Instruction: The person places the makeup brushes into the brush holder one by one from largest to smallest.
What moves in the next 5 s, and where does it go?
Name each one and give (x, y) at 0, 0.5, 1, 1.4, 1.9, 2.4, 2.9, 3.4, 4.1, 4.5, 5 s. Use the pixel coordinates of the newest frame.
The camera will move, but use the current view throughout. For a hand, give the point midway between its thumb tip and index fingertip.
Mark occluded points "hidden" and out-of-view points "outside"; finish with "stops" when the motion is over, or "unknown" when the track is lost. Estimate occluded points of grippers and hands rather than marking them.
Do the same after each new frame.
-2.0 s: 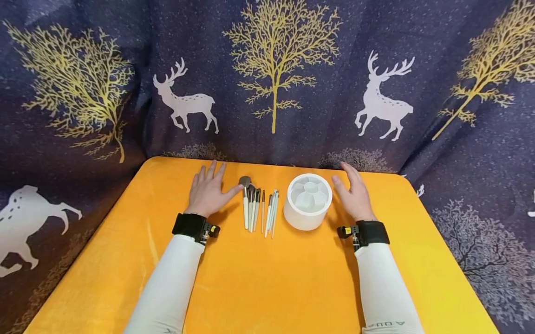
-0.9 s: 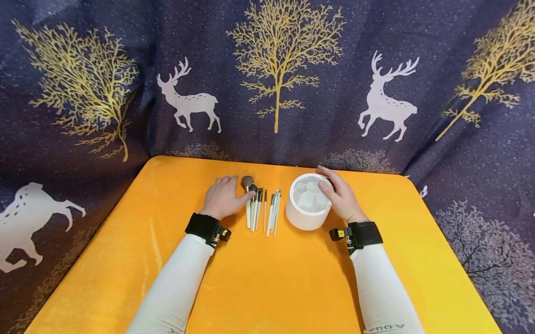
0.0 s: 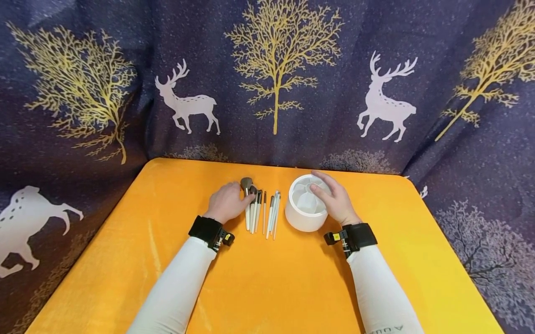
large fluffy powder brush: (247, 202) (247, 202) (247, 202) (246, 203) (246, 203) (244, 203) (241, 200) (242, 192) (253, 181) (258, 178) (262, 176)
left hand: (246, 197) (244, 200) (244, 203) (244, 204) (245, 205) (245, 204) (242, 200) (244, 191) (252, 180) (256, 177) (261, 176)

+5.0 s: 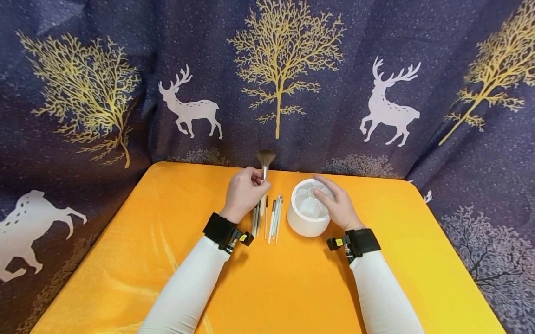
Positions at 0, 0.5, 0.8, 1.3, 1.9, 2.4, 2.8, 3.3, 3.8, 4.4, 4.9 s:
large fluffy powder brush: (264, 180) (267, 177) (269, 174) (278, 171) (288, 170) (292, 168) (296, 170) (300, 175) (298, 186) stops
left hand: (262, 180) (265, 179) (267, 177) (275, 175) (287, 173) (291, 171) (295, 173) (299, 178) (300, 179) (283, 170) (266, 168)

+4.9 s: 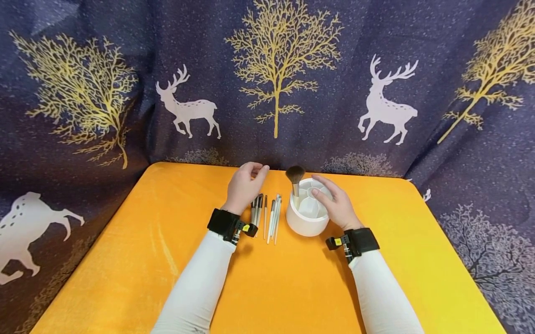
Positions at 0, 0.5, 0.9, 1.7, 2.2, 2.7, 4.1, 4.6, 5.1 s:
left hand: (264, 168) (257, 178) (251, 189) (249, 201) stops

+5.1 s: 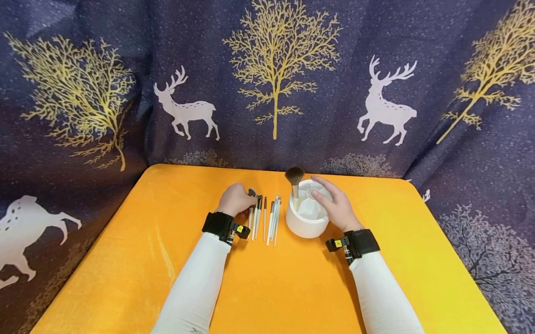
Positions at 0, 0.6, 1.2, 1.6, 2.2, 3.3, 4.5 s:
medium angled makeup brush: (251, 212) (250, 210) (251, 206) (253, 200) (256, 192) (263, 184) (268, 177)
left hand: (252, 205) (252, 203) (252, 200) (251, 194) (255, 187) (261, 175) (264, 167)

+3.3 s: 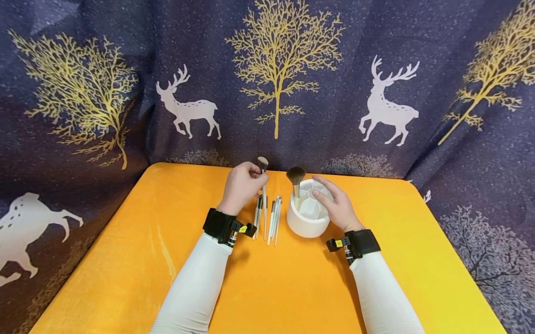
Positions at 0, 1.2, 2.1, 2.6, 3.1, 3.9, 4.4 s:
medium angled makeup brush: (264, 184) (265, 178) (279, 178) (288, 182) (295, 186) stops
left hand: (262, 175) (266, 167) (279, 170) (289, 175) (295, 181) (280, 171) (274, 171)

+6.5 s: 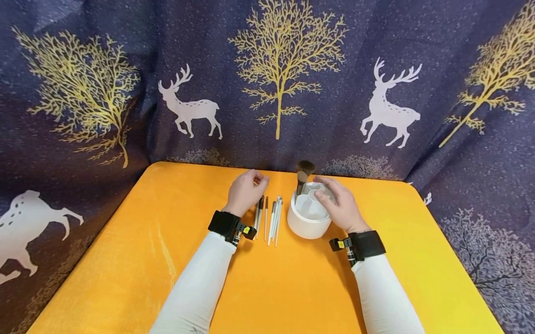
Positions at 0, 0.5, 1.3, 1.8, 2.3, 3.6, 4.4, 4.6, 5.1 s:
small dark-tipped makeup brush: (257, 217) (257, 217) (257, 217) (257, 217) (257, 217) (255, 216) (256, 202) (256, 199) (259, 192)
left hand: (264, 180) (264, 182) (256, 203) (255, 207) (255, 209) (258, 208) (256, 196) (254, 193) (258, 183)

